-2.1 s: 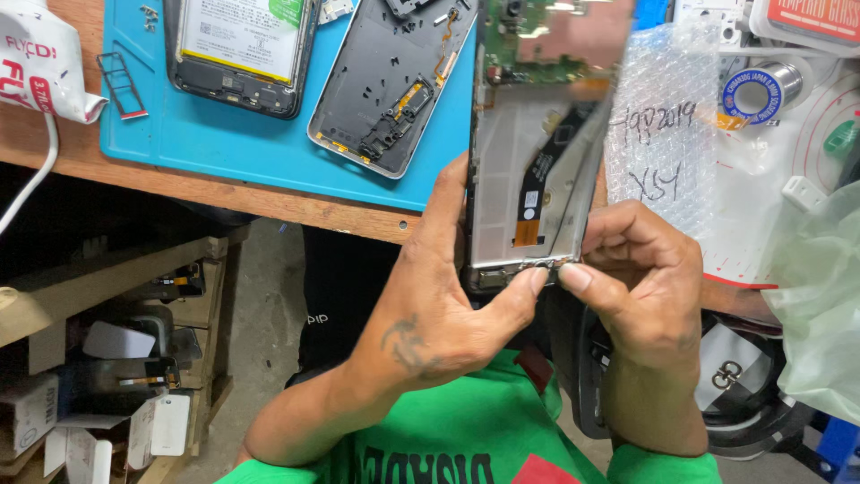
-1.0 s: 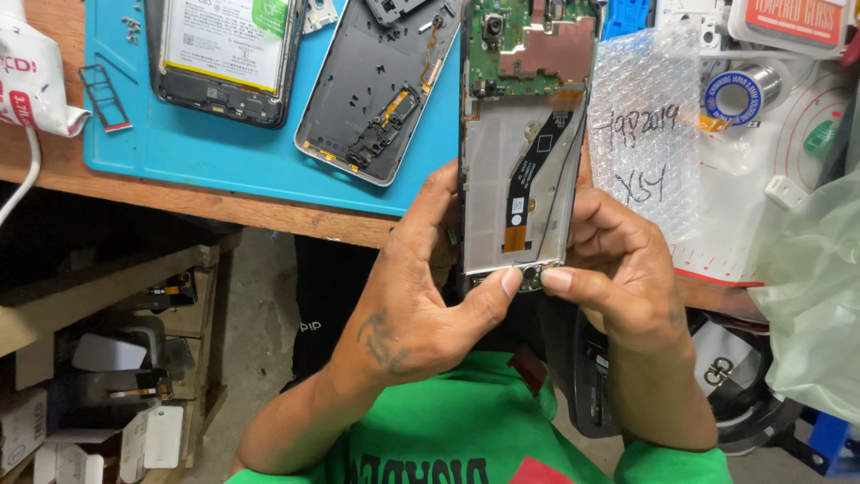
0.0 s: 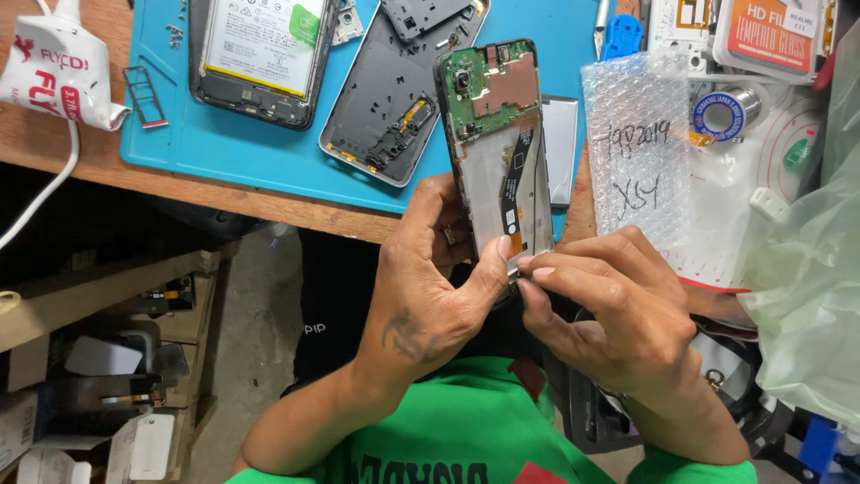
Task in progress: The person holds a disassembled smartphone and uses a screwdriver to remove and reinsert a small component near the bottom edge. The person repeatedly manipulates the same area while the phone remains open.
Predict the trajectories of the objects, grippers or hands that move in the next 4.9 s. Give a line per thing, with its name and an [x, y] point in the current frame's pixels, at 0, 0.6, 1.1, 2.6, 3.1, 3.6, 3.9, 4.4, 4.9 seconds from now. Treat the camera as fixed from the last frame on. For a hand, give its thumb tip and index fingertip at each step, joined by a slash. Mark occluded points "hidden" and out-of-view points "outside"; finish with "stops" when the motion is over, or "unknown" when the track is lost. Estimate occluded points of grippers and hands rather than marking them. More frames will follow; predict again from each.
open smartphone chassis with green circuit board: [500, 168] [492, 168] [490, 174] [528, 201] [519, 199] [506, 187] [499, 178] [492, 169] [504, 162]
left hand: [507, 241]/[486, 188] [497, 246]/[481, 191] [492, 247]/[479, 191] [497, 273]/[501, 215] [501, 268]/[496, 208] [494, 253]/[484, 193] [488, 247]/[481, 190] [485, 240]/[474, 180] [517, 299]/[458, 153]
right hand: [518, 277]/[548, 266] [593, 260]/[668, 267] [612, 276]/[691, 292] [595, 181]/[601, 161] [579, 194]/[587, 161] [566, 227]/[569, 181] [558, 244]/[562, 196] [555, 264]/[556, 204] [550, 273]/[551, 219]

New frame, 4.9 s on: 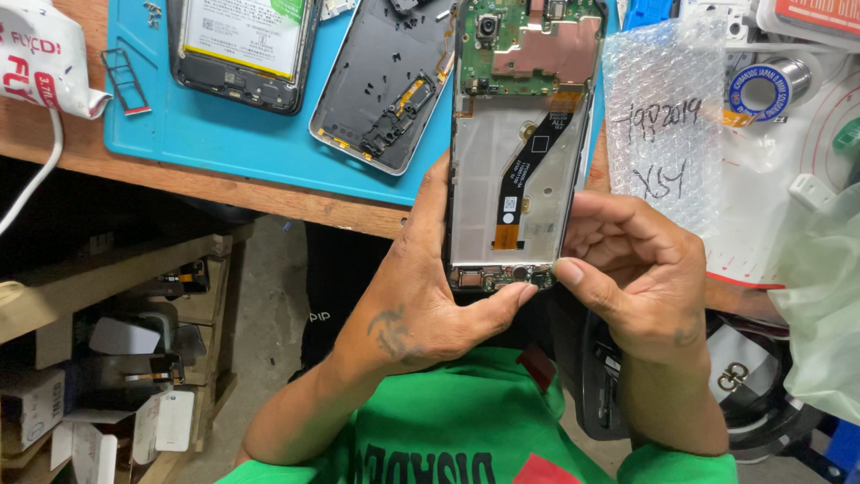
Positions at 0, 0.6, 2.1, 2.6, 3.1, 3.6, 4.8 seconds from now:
left hand: [527, 290]/[466, 131] [527, 283]/[466, 127] [536, 279]/[480, 142] [519, 278]/[475, 143] [525, 282]/[471, 145] [530, 282]/[466, 155] [523, 277]/[471, 157]
right hand: [564, 262]/[568, 204] [552, 270]/[572, 204] [562, 267]/[586, 209] [558, 267]/[583, 207] [544, 277]/[584, 205] [549, 278]/[594, 212] [548, 276]/[592, 214]

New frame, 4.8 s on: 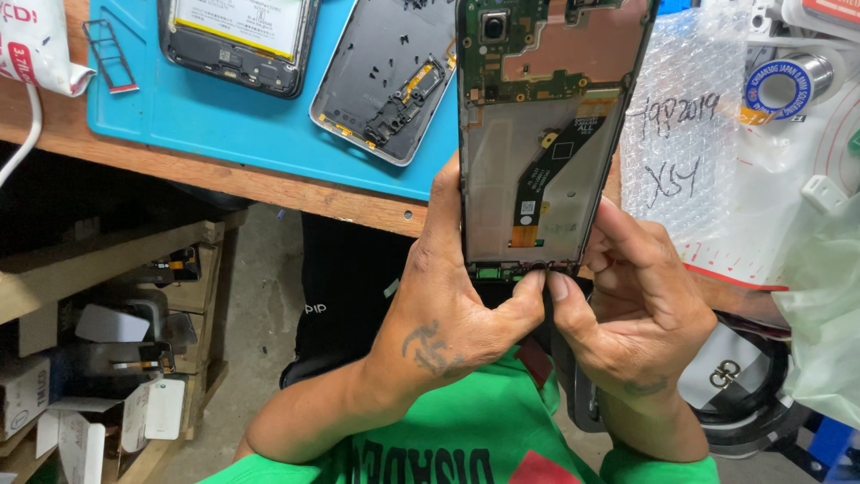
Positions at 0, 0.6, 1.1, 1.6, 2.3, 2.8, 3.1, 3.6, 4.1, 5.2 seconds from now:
left hand: [534, 278]/[486, 150] [529, 278]/[475, 144] [537, 275]/[483, 141] [541, 278]/[486, 139] [538, 279]/[479, 135] [539, 279]/[482, 137] [540, 278]/[484, 131] [538, 273]/[478, 134] [542, 275]/[472, 139] [533, 287]/[476, 148]
right hand: [557, 276]/[607, 214] [557, 268]/[593, 194] [556, 272]/[593, 210] [563, 274]/[598, 201] [558, 268]/[595, 206] [559, 267]/[594, 206] [558, 268]/[595, 208] [559, 279]/[595, 204] [557, 274]/[599, 208] [563, 270]/[587, 205]

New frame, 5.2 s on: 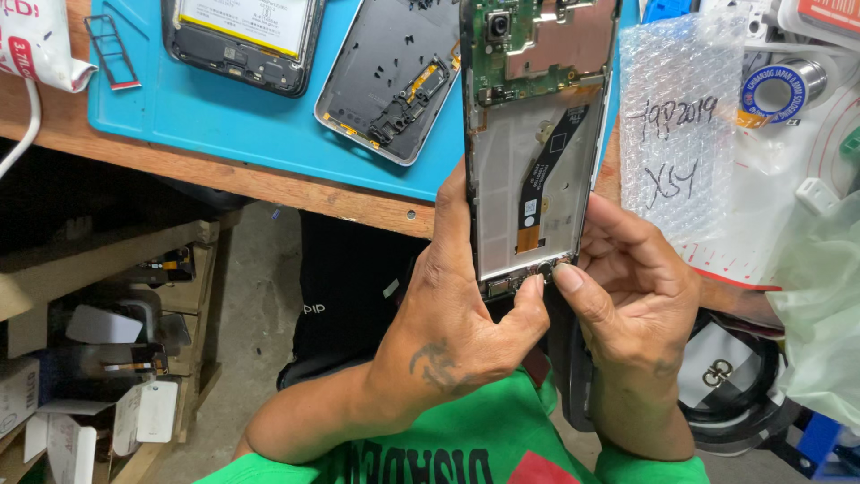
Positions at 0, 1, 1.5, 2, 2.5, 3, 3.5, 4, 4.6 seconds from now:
left hand: [533, 288]/[478, 150] [548, 284]/[487, 156] [549, 282]/[484, 160] [544, 281]/[483, 149] [547, 279]/[482, 155] [536, 291]/[472, 142] [529, 290]/[481, 158] [528, 285]/[481, 136] [526, 288]/[489, 128]

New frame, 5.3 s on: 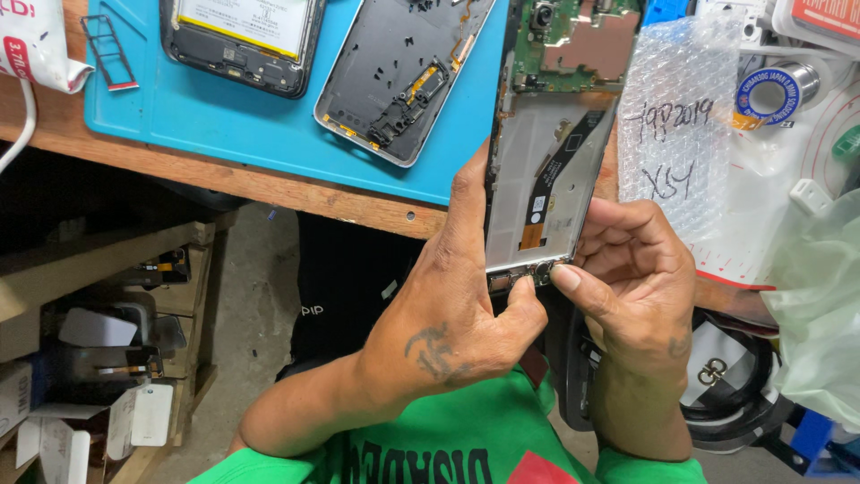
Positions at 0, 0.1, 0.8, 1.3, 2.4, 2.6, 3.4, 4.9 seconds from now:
open smartphone chassis with green circuit board: [554, 138] [552, 139] [546, 135] [545, 137] [558, 143] [571, 137] [532, 191] [149, 131]
small black speaker module: [411, 101] [411, 101] [411, 101] [411, 101] [411, 101] [411, 101] [411, 101] [393, 94]
left hand: [523, 295]/[485, 129] [528, 288]/[493, 122] [529, 287]/[504, 129] [519, 283]/[495, 126] [525, 298]/[500, 156] [543, 304]/[514, 128] [513, 294]/[519, 172] [222, 238]/[159, 119]
right hand: [563, 271]/[588, 217] [562, 271]/[588, 210] [578, 258]/[587, 217] [572, 261]/[585, 214] [611, 250]/[593, 222] [577, 260]/[578, 223] [549, 295]/[565, 276] [443, 79]/[432, 59]

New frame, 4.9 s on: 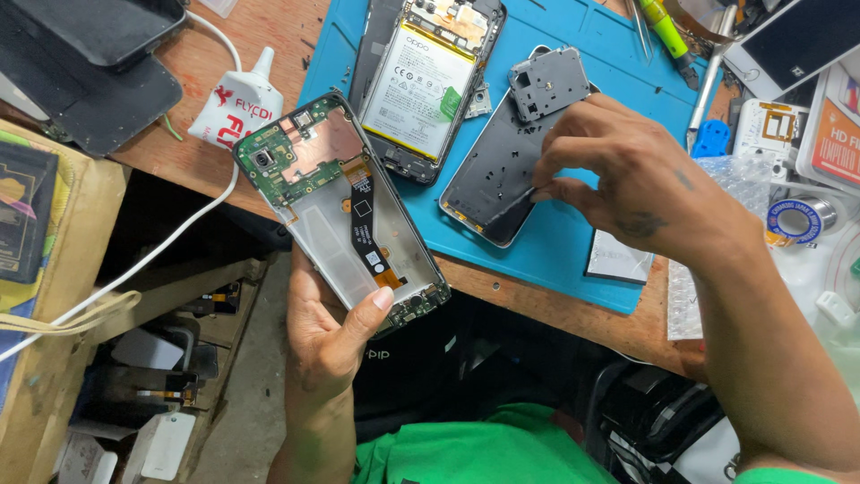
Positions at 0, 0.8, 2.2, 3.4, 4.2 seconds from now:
open smartphone chassis with green circuit board: [343, 215] [361, 207] [478, 220] [577, 223] [568, 222]
small black speaker module: [511, 206] [524, 151] [640, 262] [611, 319] [614, 316]
left hand: [382, 296]/[342, 204] [404, 291]/[358, 197] [509, 310]/[468, 214] [558, 332]/[553, 218] [564, 333]/[546, 219]
right hand: [544, 198]/[540, 186] [545, 160]/[543, 157] [621, 300]/[645, 232] [638, 309]/[660, 299] [640, 306]/[662, 299]

